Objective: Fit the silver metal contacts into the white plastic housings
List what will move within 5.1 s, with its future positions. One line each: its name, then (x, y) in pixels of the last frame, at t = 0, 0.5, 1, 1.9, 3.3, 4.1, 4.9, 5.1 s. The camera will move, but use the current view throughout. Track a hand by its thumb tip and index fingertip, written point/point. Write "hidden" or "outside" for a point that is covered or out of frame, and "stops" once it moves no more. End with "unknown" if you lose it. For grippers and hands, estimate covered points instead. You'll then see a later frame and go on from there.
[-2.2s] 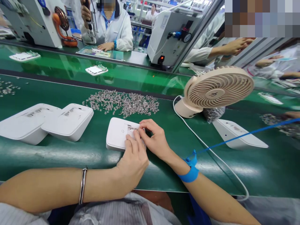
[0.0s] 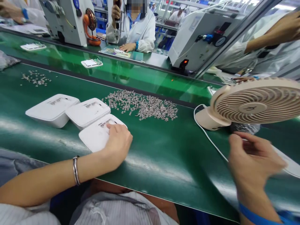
white plastic housing: (101, 133) (71, 114) (74, 112) stops
white plastic housing: (287, 164) hidden hidden (157, 146) stops
left hand: (122, 134)/(119, 129) (105, 112)/(100, 107) (134, 113)/(126, 100) (124, 94)/(116, 88) (147, 100)/(143, 99) (118, 109)/(117, 110) (128, 111)/(127, 114) (145, 116)/(143, 121)

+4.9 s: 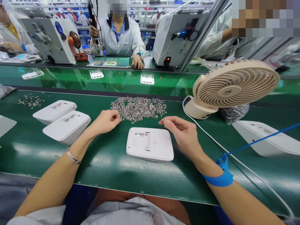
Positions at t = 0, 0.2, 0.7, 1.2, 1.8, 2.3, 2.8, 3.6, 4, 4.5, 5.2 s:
white plastic housing: (150, 144) (150, 144) (145, 148) (151, 146) (141, 140) (141, 140) (141, 140) (141, 139) (96, 136) (87, 135) (87, 135)
white plastic housing: (266, 139) (266, 139) (266, 139) (266, 139) (266, 139) (266, 139) (266, 139) (266, 139) (266, 139) (283, 153) (163, 153)
left hand: (117, 116)/(117, 120) (131, 119)/(130, 123) (150, 134)/(148, 139) (144, 136)/(152, 125) (155, 156)/(147, 136) (161, 163)/(149, 137) (159, 160)/(149, 137) (155, 159)/(147, 136) (116, 137)/(103, 137) (136, 148)/(132, 133) (163, 171)/(167, 145)
right hand: (164, 121)/(162, 123) (157, 128)/(155, 125) (154, 137)/(146, 136) (169, 127)/(165, 130) (160, 135)/(158, 138) (156, 134)/(152, 138) (159, 139)/(151, 136) (156, 133)/(154, 131) (244, 130)/(260, 129) (252, 154)/(270, 151) (141, 121)/(138, 121)

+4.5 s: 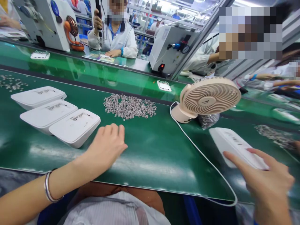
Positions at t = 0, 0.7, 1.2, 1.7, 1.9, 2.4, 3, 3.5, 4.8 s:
white plastic housing: (237, 150) (149, 147) (145, 148) (141, 144) (142, 142) (157, 148) (133, 134) (132, 134) (131, 132)
left hand: (125, 142)/(123, 128) (148, 165)/(153, 141) (147, 164)/(152, 141) (147, 163)/(142, 129) (142, 148)/(143, 128) (139, 149)/(151, 147) (143, 153)/(140, 141) (143, 153)/(141, 142) (144, 152)/(144, 138)
right hand: (217, 152)/(229, 150) (132, 118)/(130, 118) (128, 118)/(126, 120) (147, 115)/(142, 113) (160, 118)/(159, 117) (163, 123)/(163, 125) (146, 133)/(145, 136) (145, 132)/(143, 135) (146, 138)/(142, 134)

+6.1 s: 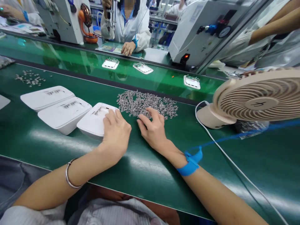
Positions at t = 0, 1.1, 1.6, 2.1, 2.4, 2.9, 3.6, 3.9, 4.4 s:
white plastic housing: (97, 121) (91, 113) stops
white plastic housing: hidden (294, 164) (294, 164) (289, 166) (287, 167) (174, 160) (162, 150) (160, 152) (144, 146)
left hand: (118, 124)/(118, 115) (134, 125)/(124, 115) (133, 121)/(125, 114) (134, 121)/(125, 116) (139, 128)/(135, 119) (159, 152)/(163, 133) (163, 153)/(154, 137) (171, 174)/(157, 160) (162, 160)/(159, 149)
right hand: (140, 119)/(137, 117) (143, 113)/(136, 109) (217, 130)/(207, 127) unknown

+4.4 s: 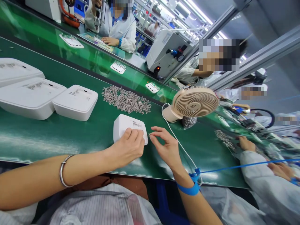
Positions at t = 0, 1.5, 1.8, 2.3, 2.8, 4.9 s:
white plastic housing: (130, 131) (132, 127) (132, 127) (131, 127) (131, 128) (67, 112)
left hand: (141, 144)/(139, 135) (143, 144)/(141, 135) (143, 145)/(141, 134) (143, 144)/(143, 133) (141, 143)/(143, 133) (103, 132)/(104, 122)
right hand: (152, 135)/(150, 136) (143, 125)/(141, 127) (146, 128)/(142, 127) (144, 132)/(139, 127) (141, 126)/(139, 122) (193, 144)/(198, 139)

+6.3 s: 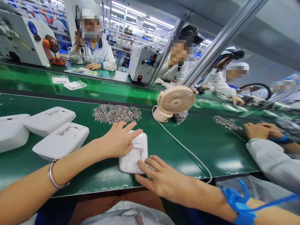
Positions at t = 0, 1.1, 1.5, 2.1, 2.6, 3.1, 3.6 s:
white plastic housing: (134, 152) (122, 151) (119, 147) (119, 143) stops
left hand: (130, 142)/(140, 132) (125, 139)/(120, 138) (120, 128)/(117, 133) (130, 149)/(122, 138) (133, 154)/(126, 139) stops
right hand: (147, 177)/(139, 175) (131, 106)/(130, 108) (134, 125)/(132, 123) (129, 136)/(127, 139) (130, 135)/(127, 138) (132, 139)/(126, 138) (132, 140)/(128, 140)

